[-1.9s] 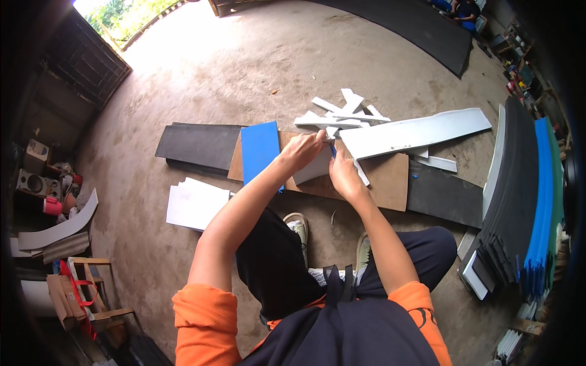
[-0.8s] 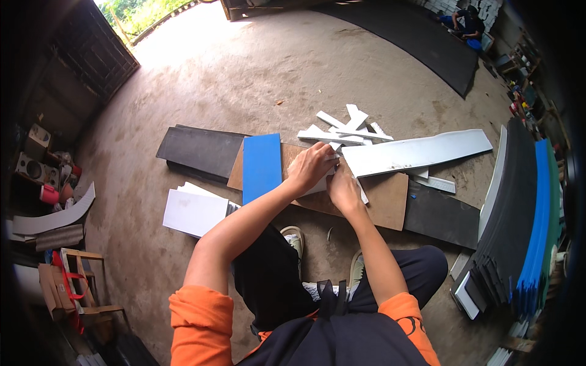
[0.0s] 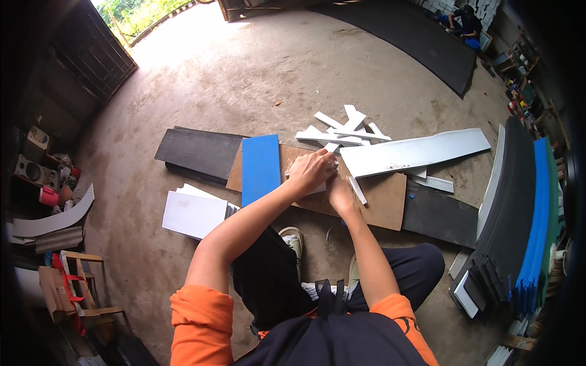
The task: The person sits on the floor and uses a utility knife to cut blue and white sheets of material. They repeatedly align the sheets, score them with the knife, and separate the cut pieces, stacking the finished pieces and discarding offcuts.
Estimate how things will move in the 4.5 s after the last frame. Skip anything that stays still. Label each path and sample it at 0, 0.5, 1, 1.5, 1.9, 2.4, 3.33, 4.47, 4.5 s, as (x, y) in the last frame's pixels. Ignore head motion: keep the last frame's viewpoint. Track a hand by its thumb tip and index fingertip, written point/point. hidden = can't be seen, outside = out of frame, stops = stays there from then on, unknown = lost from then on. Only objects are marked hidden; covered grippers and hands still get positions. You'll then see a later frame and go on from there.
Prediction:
blue utility knife: hidden hidden hidden hidden hidden hidden (401, 154) (398, 179) (397, 183)
white rectangular foam panel: (317, 185) (315, 184) (313, 177) (313, 174) (317, 175) (315, 173) (339, 151) (299, 125) (297, 128)
left hand: (334, 170)/(329, 163) (331, 166)/(325, 163) (340, 174)/(333, 167) (320, 161)/(320, 155) (324, 162)/(323, 157) (326, 165)/(323, 158) (314, 121)/(313, 112) (273, 136)/(271, 134) (275, 138)/(273, 136)
right hand: (332, 180)/(332, 182) (330, 183)/(330, 187) (326, 198)/(330, 203) (326, 199)/(328, 203) (327, 198)/(330, 202) (323, 202)/(328, 204) (390, 167)/(399, 153) (393, 170)/(400, 166) (391, 175)/(398, 169)

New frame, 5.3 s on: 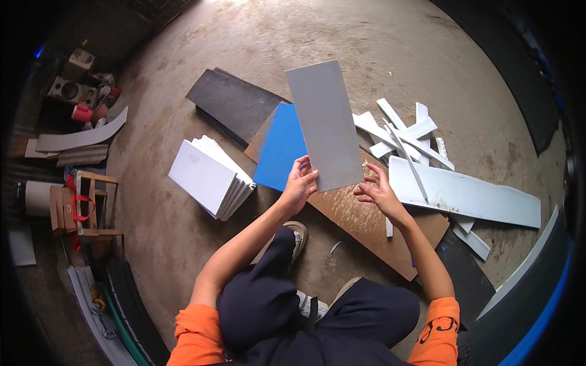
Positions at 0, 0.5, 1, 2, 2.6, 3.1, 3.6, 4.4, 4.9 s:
blue utility knife: hidden hidden hidden (411, 230) (415, 234) (403, 229) (467, 228) (524, 275) (400, 191)
white rectangular foam panel: (325, 125) (135, 185) (187, 213) stops
long white foam sheet: (465, 194) (465, 194) (465, 194) (465, 194) (465, 194) (465, 194) (465, 194) (459, 182) (402, 201)
short white offcut: (389, 227) (389, 227) (389, 227) (389, 227) (389, 227) (390, 214) (461, 201) hidden hidden
left hand: (318, 171)/(313, 156) (157, 223)/(149, 215) (200, 236)/(191, 232) (243, 218)/(247, 203) (349, 189)/(353, 177) (381, 166)/(382, 161) (396, 175)/(388, 163) (337, 157)/(346, 154) (280, 164)/(267, 152)
right hand: (362, 184)/(369, 166) (164, 198)/(169, 185) (217, 222)/(219, 219) (446, 189)/(445, 184) (415, 243)/(424, 238) (384, 230)/(397, 233) (459, 216)/(461, 223) (528, 260)/(526, 265) (385, 203)/(402, 203)

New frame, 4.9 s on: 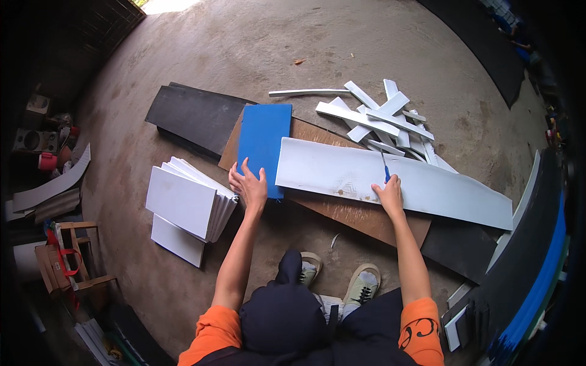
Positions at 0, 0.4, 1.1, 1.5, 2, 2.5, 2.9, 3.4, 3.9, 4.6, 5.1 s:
blue utility knife: (386, 171) (390, 173) (422, 179) (420, 185) (422, 194) stops
long white foam sheet: (396, 182) (394, 177) (408, 181) stops
blue rectangular template: (263, 148) (272, 152) (304, 142) (330, 177) (330, 174) (323, 129) (307, 108) (342, 150) (330, 163) (331, 167) (330, 167)
left hand: (259, 170)/(243, 160) (266, 166)/(253, 170) (270, 125)/(275, 115) (311, 150)/(316, 139) (284, 165)/(282, 153) (275, 131)/(270, 129) (315, 153)/(294, 150) (258, 144)/(265, 140) (284, 166)/(283, 153) (286, 170)/(285, 158) (284, 172)/(284, 157)
right hand: (374, 186)/(390, 182) (375, 187)/(391, 178) (413, 185)/(422, 184) (415, 193)/(425, 183) (379, 185)/(386, 175) (397, 155)/(401, 148) (323, 148)/(323, 146) (396, 162)/(395, 153) (379, 174)/(388, 166) (379, 183)/(389, 170) (380, 183)/(388, 170)

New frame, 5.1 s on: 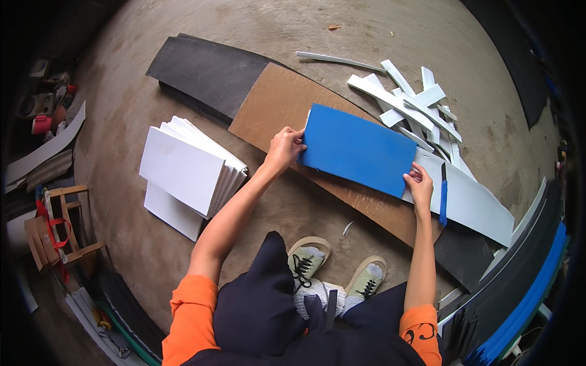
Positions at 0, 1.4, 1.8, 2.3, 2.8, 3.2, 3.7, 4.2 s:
blue utility knife: (443, 198) (443, 198) (443, 198) (443, 198) (443, 189) (437, 193) (417, 159) (417, 150)
left hand: (303, 147)/(305, 130) (305, 147)/(309, 119) (306, 146)/(307, 127) (304, 144)/(288, 129) (384, 199)/(405, 159) (385, 192)/(403, 155) (381, 194)/(400, 150) (383, 195)/(402, 150)
right hand: (404, 176)/(413, 163) (406, 174)/(410, 162) (405, 173)/(411, 162) (415, 172)/(420, 162) (438, 196)/(447, 189) (439, 188)/(429, 187) (410, 164)/(413, 167) (409, 156)/(413, 158)

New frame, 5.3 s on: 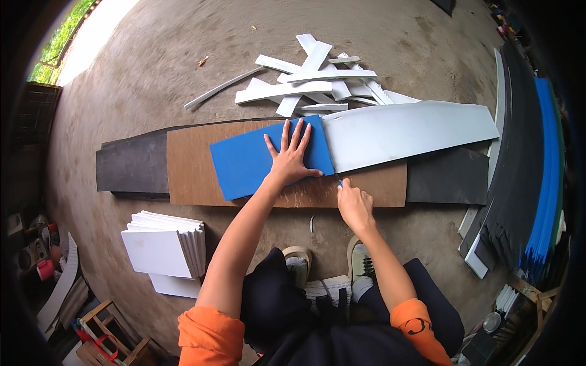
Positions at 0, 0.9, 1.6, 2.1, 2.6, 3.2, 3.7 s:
blue utility knife: (341, 184) (355, 156) (370, 132) (328, 127) (324, 120) (337, 186) (328, 123)
right hand: (340, 188)/(346, 190) (352, 140)/(348, 137) (372, 134)/(364, 137) (327, 134)/(335, 134) (327, 129)/(332, 130) (338, 193)/(343, 194) (329, 129)/(336, 131)

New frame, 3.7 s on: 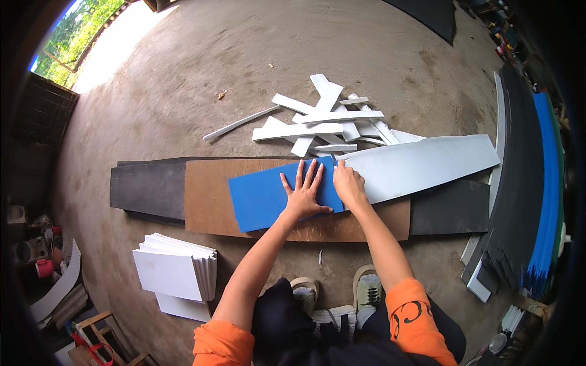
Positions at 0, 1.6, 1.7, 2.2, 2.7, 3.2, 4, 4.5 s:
blue utility knife: (336, 163) (361, 189) (370, 188) (379, 191) (398, 184) (369, 209) (359, 219) (354, 215)
long white foam sheet: (374, 175) (374, 175) (374, 175) (374, 175) (395, 183) (397, 188) (389, 190) (387, 191)
blue rectangular template: (285, 193) (186, 182) (190, 177) stops
left hand: (331, 213)/(321, 166) (218, 196)/(210, 173) (247, 180)/(239, 158) (318, 184)/(314, 160) (329, 176)/(327, 165) (335, 202)/(335, 198) (334, 206)/(334, 204) (331, 212)/(334, 205)
right hand: (337, 168)/(343, 169) (358, 179)/(359, 185) (364, 179)/(365, 185) (376, 188)/(377, 186) (390, 191)/(396, 180) (369, 219)/(373, 217) (359, 228)/(365, 232) (353, 223)/(359, 226)

